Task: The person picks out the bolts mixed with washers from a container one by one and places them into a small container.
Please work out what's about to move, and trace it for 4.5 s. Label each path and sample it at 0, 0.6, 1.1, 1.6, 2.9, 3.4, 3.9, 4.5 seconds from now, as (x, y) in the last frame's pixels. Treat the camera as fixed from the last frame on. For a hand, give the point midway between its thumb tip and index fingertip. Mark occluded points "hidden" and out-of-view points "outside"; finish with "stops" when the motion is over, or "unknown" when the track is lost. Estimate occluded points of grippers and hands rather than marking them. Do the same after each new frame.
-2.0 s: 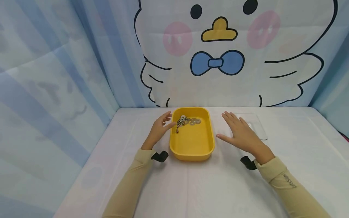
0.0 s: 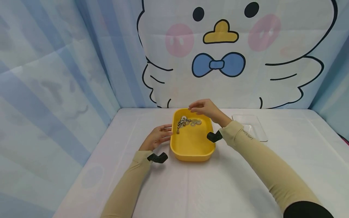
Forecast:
small silver bolt: (178, 131) (178, 131) (178, 131) (178, 131) (177, 129) (177, 125) (178, 120) (190, 110)
right hand: (191, 109) (181, 119) (182, 126) (181, 127) (177, 126) (178, 122) (180, 117) (192, 110)

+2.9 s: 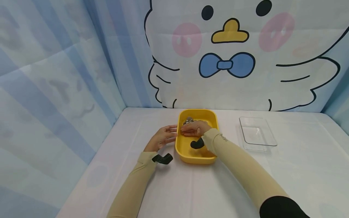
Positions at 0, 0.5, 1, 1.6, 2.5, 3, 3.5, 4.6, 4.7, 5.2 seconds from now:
small silver bolt: (182, 130) (182, 126) (184, 121) (197, 112) (237, 105) (255, 109) (263, 115) (261, 122) (261, 122) (252, 136)
right hand: (183, 127) (184, 123) (186, 118) (199, 111) (236, 104) (255, 108) (263, 113) (260, 121) stops

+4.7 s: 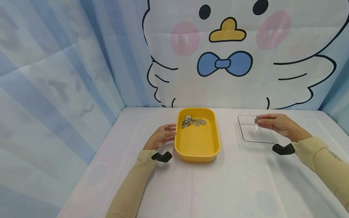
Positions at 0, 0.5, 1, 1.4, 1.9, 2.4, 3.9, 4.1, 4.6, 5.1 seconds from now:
small silver bolt: (256, 120) (246, 134) stops
right hand: (258, 119) (258, 119) (259, 117) (258, 115) (252, 110) (232, 104) (191, 120) (188, 122) (187, 121) (185, 121)

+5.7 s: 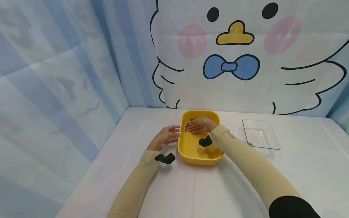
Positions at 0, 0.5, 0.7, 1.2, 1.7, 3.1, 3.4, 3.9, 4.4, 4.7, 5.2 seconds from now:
small silver bolt: (186, 129) (186, 129) (186, 129) (184, 131) (184, 130) (195, 116) (202, 112) (219, 108) (240, 104) (251, 102) (263, 111)
right hand: (190, 124) (187, 126) (187, 126) (186, 126) (185, 126) (196, 111) (203, 108) (219, 104) (240, 100) (252, 100) (263, 108)

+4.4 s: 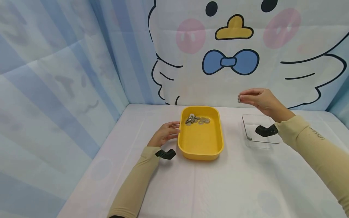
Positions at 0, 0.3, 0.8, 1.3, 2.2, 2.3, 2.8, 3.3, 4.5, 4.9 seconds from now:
small silver bolt: (239, 99) (250, 98) (262, 106) (263, 115) (256, 132) stops
right hand: (239, 96) (252, 95) (262, 103) (262, 112) (260, 116) (260, 115) (258, 114) (250, 105) (198, 107) (193, 111)

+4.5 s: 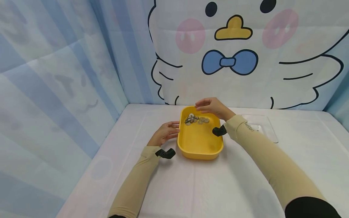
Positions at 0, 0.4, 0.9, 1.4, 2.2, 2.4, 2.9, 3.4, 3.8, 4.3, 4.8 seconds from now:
right hand: (197, 107) (192, 111) (192, 114) (192, 117) (192, 121) (193, 122) (195, 122) (194, 123) (194, 125) (193, 125) (192, 120)

